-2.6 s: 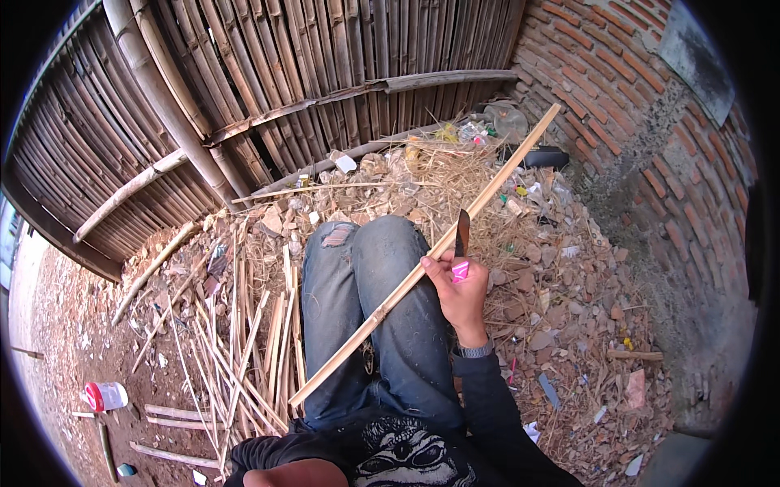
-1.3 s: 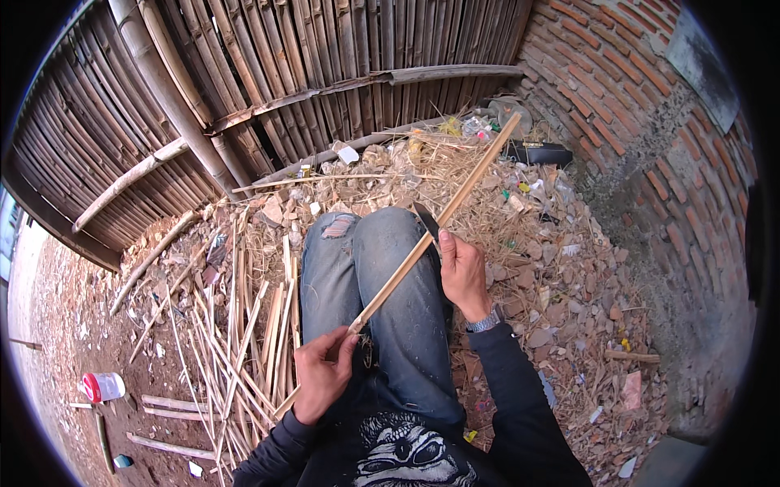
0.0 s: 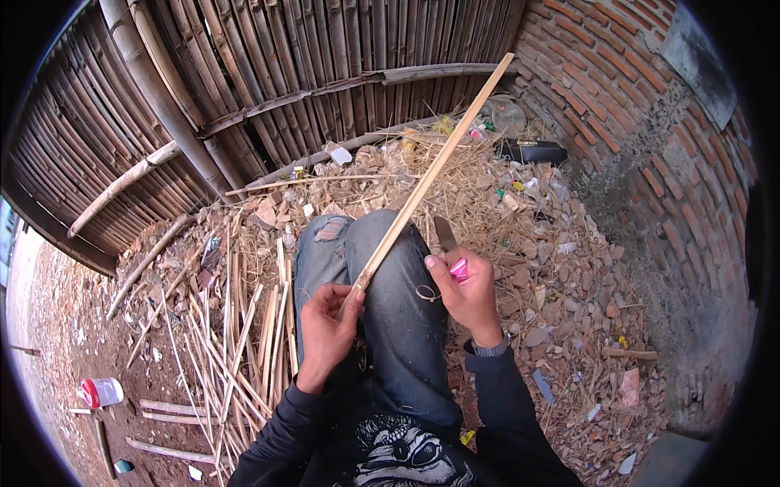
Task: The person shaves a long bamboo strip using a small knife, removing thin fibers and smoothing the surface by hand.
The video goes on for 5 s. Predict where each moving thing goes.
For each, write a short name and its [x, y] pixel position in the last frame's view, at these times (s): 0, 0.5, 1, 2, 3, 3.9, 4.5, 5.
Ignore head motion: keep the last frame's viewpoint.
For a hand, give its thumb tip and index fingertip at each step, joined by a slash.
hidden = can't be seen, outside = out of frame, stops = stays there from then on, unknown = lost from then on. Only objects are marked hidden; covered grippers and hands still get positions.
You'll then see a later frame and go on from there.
long bamboo strip: [397, 226] [439, 265] [434, 269] [408, 253] [369, 296] [390, 283] [372, 315] [378, 292]
small knife with pink handle: [453, 253] [471, 237] [462, 241] [407, 297] [477, 181] [465, 200] [454, 195] [472, 172]
left hand: [361, 295]/[356, 296] outside unknown
right hand: [424, 269]/[434, 271] [436, 239]/[436, 251] [429, 246]/[432, 258] [405, 310]/[427, 310] [482, 181]/[495, 205] [454, 203]/[465, 230] [453, 199]/[465, 219] [449, 180]/[435, 190]

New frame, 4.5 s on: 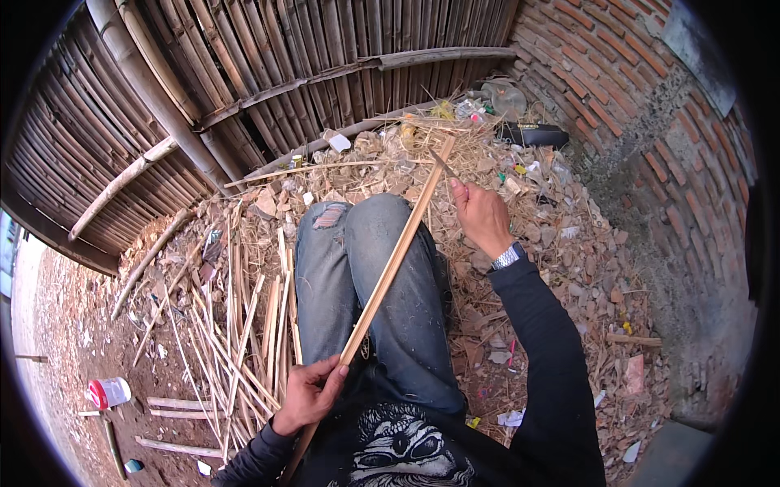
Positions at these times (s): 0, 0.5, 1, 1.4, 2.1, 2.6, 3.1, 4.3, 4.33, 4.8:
long bamboo strip: [373, 302] [378, 279] [375, 278] [376, 276] [377, 280] [381, 278] [382, 280] [371, 294] stops
small knife with pink handle: [453, 178] [471, 154] [480, 158] [481, 162] [479, 166] [479, 170] [477, 171] [428, 195] [419, 201] [395, 249]
left hand: [343, 369]/[347, 366] [337, 346]/[335, 334] unknown
right hand: [453, 181]/[466, 202] [448, 162]/[434, 173] [454, 166]/[444, 174] [456, 169]/[447, 179] [454, 173]/[444, 184] [455, 176]/[445, 187] [453, 178]/[444, 191] [428, 208]/[446, 230] [419, 224]/[440, 241] [402, 243]/[426, 250]

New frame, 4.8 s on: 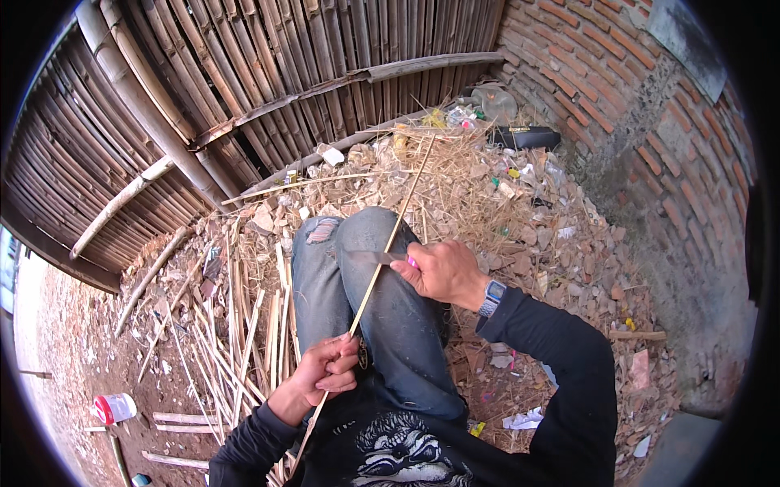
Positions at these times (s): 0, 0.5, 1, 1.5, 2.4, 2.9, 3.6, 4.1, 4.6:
long bamboo strip: [366, 300] [361, 305] [368, 310] [367, 303] [374, 306] [392, 259] [418, 241] [342, 211] [411, 233]
small knife with pink handle: [392, 259] [452, 170] [424, 204] [455, 154] [432, 209] [405, 239] [408, 264] [433, 287] [434, 224]
left hand: [346, 335]/[340, 355] [329, 354]/[338, 376] [342, 350]/[347, 373] [348, 325]/[348, 353] [309, 420]/[312, 405] [345, 338]/[365, 340] [375, 314]/[391, 311] [316, 286]/[335, 283] [344, 333]/[371, 335]
right hand: [399, 253]/[424, 259] [463, 168]/[461, 186] [429, 205]/[434, 223] [458, 154]/[462, 177] [441, 206]/[441, 225] [416, 238]/[419, 252] [400, 281]/[404, 293] [413, 306]/[429, 312] [407, 241]/[406, 235]

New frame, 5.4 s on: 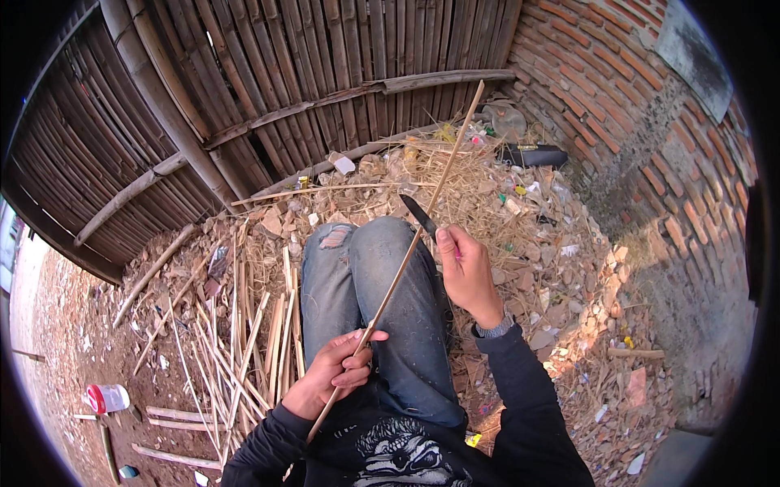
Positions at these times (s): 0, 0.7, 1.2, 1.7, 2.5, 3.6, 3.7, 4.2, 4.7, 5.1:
long bamboo strip: [403, 264] [390, 278] [398, 271] [404, 263] [427, 243] [405, 241] [412, 246] [400, 247] [398, 271] [378, 291]
small knife with pink handle: [433, 230] [437, 200] [442, 227] [416, 253] [423, 268] [400, 264] [392, 286] [417, 285] [412, 275] [464, 196]
left hand: [357, 335]/[382, 337] [327, 363]/[351, 368] [337, 350]/[359, 354] [354, 328]/[376, 332] [372, 321]/[388, 307] [364, 300]/[390, 298] [368, 302]/[393, 300] [348, 318]/[379, 320] [344, 349]/[363, 347] [307, 387]/[323, 381]
right hand: [439, 228]/[445, 252] [443, 197]/[455, 222] [451, 221]/[468, 247] [425, 253]/[437, 274] [428, 273]/[428, 303] [412, 261]/[418, 283] [404, 280]/[403, 296] [410, 278]/[418, 295] [409, 281]/[436, 286] [459, 197]/[482, 209]

